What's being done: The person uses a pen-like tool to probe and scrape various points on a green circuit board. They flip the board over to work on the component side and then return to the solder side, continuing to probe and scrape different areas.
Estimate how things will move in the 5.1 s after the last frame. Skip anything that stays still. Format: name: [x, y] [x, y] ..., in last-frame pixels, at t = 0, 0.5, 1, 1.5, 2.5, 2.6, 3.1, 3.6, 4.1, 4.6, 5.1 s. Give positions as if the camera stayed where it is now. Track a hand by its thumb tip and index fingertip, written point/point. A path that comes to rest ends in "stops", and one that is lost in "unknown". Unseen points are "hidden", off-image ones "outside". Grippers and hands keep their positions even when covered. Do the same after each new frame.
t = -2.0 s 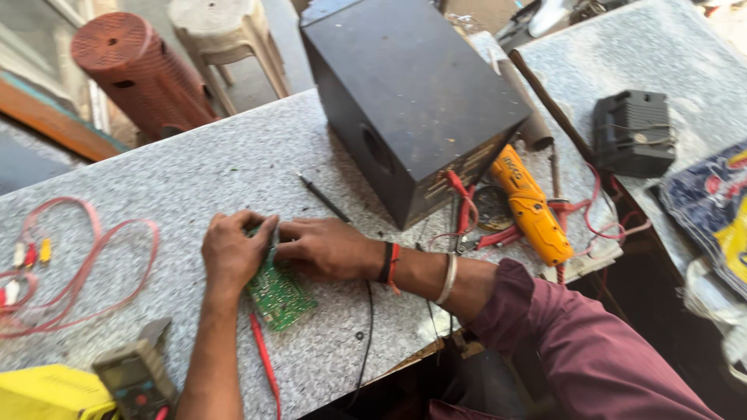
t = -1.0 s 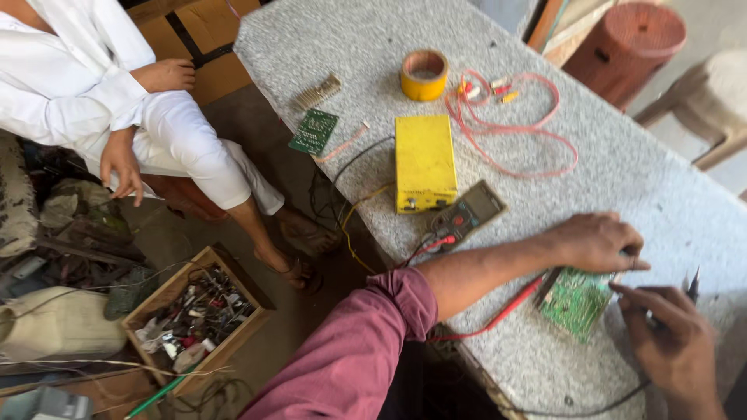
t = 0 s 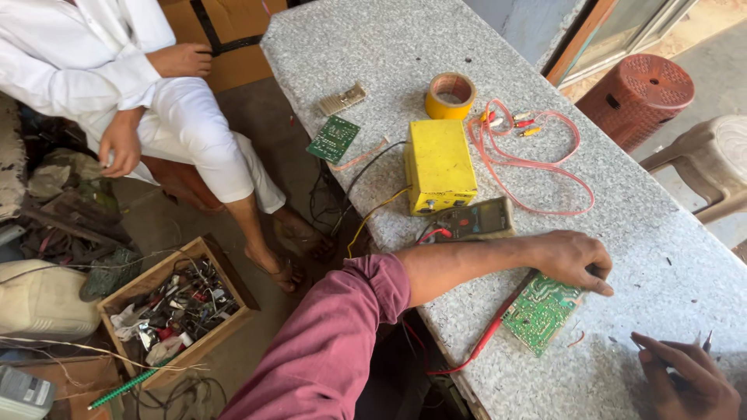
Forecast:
green circuit board: [542, 312] [556, 330] [575, 366] [575, 373] [551, 367] [549, 365] [536, 357] [534, 354] [548, 363] [571, 346] [573, 350]
pen-like tester screwdriver: [668, 367] [655, 360] [646, 379] hidden hidden hidden hidden hidden hidden [625, 374] hidden
left hand: [617, 302]/[593, 283] [628, 308]/[606, 288] [659, 354]/[635, 332] [645, 340]/[646, 329] [612, 340]/[613, 333] [610, 341]/[611, 335] [597, 345]/[598, 336] [594, 348]/[596, 337] [618, 344]/[632, 330] [586, 351]/[598, 292] [591, 354]/[607, 309]
right hand: [643, 354]/[642, 339] [630, 343]/[627, 323] [626, 368]/[628, 352] [630, 369]/[632, 357] [595, 377]/[591, 362] [595, 377]/[593, 364] [581, 379]/[580, 363] [577, 379]/[575, 360] [596, 373]/[595, 353] [610, 363]/[611, 350] [608, 365]/[612, 348]

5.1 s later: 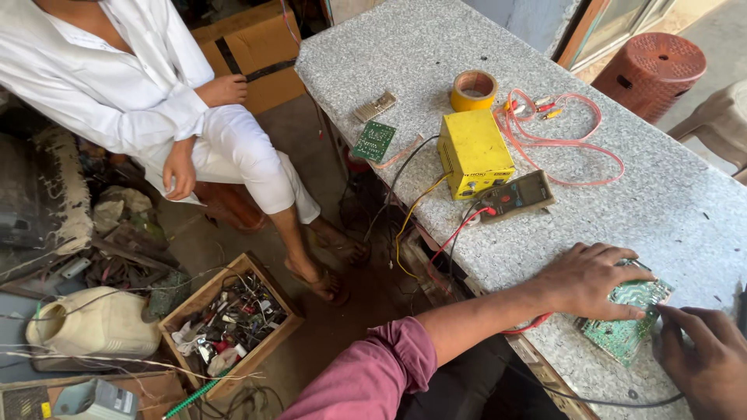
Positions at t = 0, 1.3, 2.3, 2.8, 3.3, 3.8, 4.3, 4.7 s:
green circuit board: [626, 313] [609, 325] [621, 329] [621, 329] [607, 332] [592, 327] stops
left hand: [644, 318]/[654, 273] [625, 311]/[634, 271] outside outside [584, 320]/[585, 261] [572, 333]/[594, 260] stops
right hand: [663, 329]/[665, 312] [638, 315]/[634, 295] [602, 299]/[594, 288] [619, 326]/[612, 307] [639, 321]/[636, 308] [620, 344]/[616, 327] [616, 339]/[614, 326] [616, 338]/[613, 325]

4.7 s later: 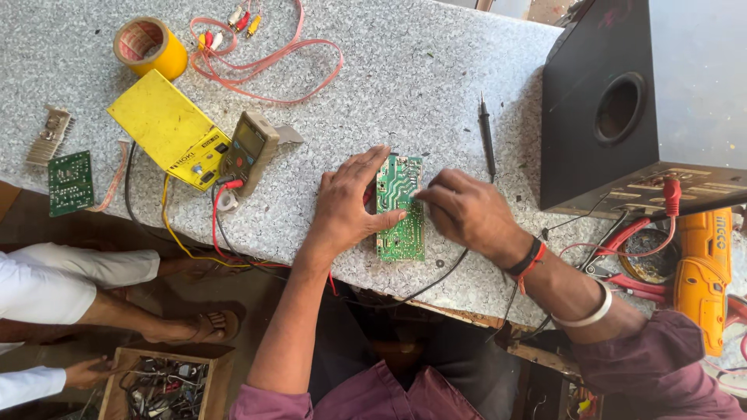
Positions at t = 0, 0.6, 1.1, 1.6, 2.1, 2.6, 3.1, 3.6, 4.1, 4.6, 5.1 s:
green circuit board: [400, 208] [400, 209] [400, 209] [400, 208] [400, 209] [399, 208] [401, 208] [424, 197] [419, 207] [409, 210] [408, 204]
left hand: [405, 219]/[383, 147] [404, 220]/[384, 148] [405, 220]/[384, 148] [405, 221]/[386, 149] [404, 219]/[384, 147] [405, 220]/[383, 148] [406, 218]/[386, 147] [430, 197]/[406, 137] [429, 215]/[405, 153] [417, 213]/[393, 151] [413, 211]/[389, 151]
right hand: [430, 202]/[422, 193] [431, 205]/[420, 197] [431, 207]/[422, 197] [430, 206]/[421, 200] [430, 207]/[420, 199] [427, 208]/[420, 198] [430, 208]/[421, 199] [458, 179]/[450, 166] [464, 179]/[459, 166] [449, 171]/[445, 160] [432, 184]/[424, 172]

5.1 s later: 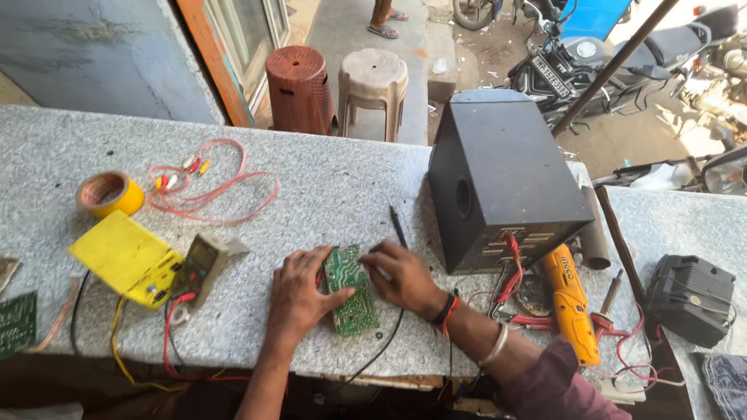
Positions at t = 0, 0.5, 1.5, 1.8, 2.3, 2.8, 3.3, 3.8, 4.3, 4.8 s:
left hand: [357, 297]/[329, 248] [358, 296]/[327, 249] [359, 296]/[329, 249] [361, 296]/[331, 247] [363, 292]/[330, 246] [356, 281]/[332, 245] [357, 283]/[333, 248] [354, 286]/[329, 250] [362, 294]/[341, 251] [358, 296]/[344, 256]
right hand: [368, 269]/[360, 260] [369, 277]/[361, 268] [374, 284]/[365, 277] [377, 285]/[366, 276] [379, 281]/[371, 272] [382, 283]/[371, 273] [381, 281]/[373, 273] [378, 281]/[368, 273] [379, 277]/[372, 256] [383, 280]/[370, 269]

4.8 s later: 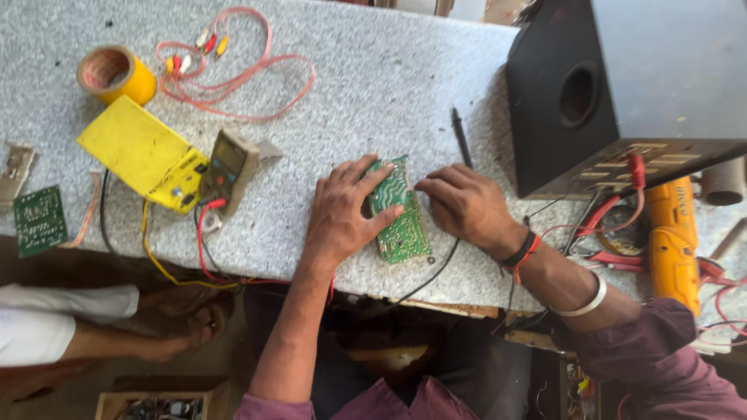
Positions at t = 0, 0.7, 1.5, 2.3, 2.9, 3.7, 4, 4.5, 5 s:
pen-like tester screwdriver: [435, 181] [438, 163] [488, 191] [458, 198] [455, 197] [427, 219] [431, 222] [479, 183] [459, 193]
left hand: [402, 215]/[387, 169] [398, 204]/[386, 161] [398, 208]/[382, 159] [400, 208]/[390, 163] [396, 209]/[386, 161] [381, 209]/[375, 162] [370, 198]/[378, 161] [379, 196]/[385, 163] [388, 194]/[386, 163]
right hand: [432, 199]/[419, 185] [478, 163]/[478, 126] [456, 175]/[437, 175] [423, 201]/[420, 195] [424, 201]/[416, 189] [399, 229]/[392, 208] [398, 233]/[394, 207] [452, 166]/[427, 174] [423, 197]/[419, 190]

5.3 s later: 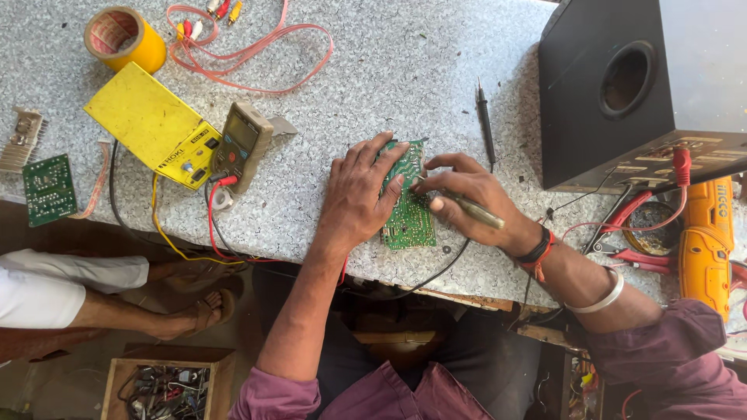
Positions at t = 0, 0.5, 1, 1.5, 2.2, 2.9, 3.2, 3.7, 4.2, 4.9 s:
pen-like tester screwdriver: [463, 205] [495, 178] [478, 188] [476, 189] [477, 187] [474, 191] stops
left hand: [403, 179]/[404, 145] [403, 180]/[405, 146] [409, 181]/[406, 145] [408, 181]/[405, 145] [403, 170]/[389, 135] [422, 201]/[395, 141] [426, 207]/[395, 142] stops
right hand: [434, 204]/[421, 187] [474, 166]/[439, 163] [441, 190]/[441, 183] [439, 193]/[439, 186] [443, 188]/[444, 183] [441, 189]/[442, 181] [437, 196]/[439, 187] stops

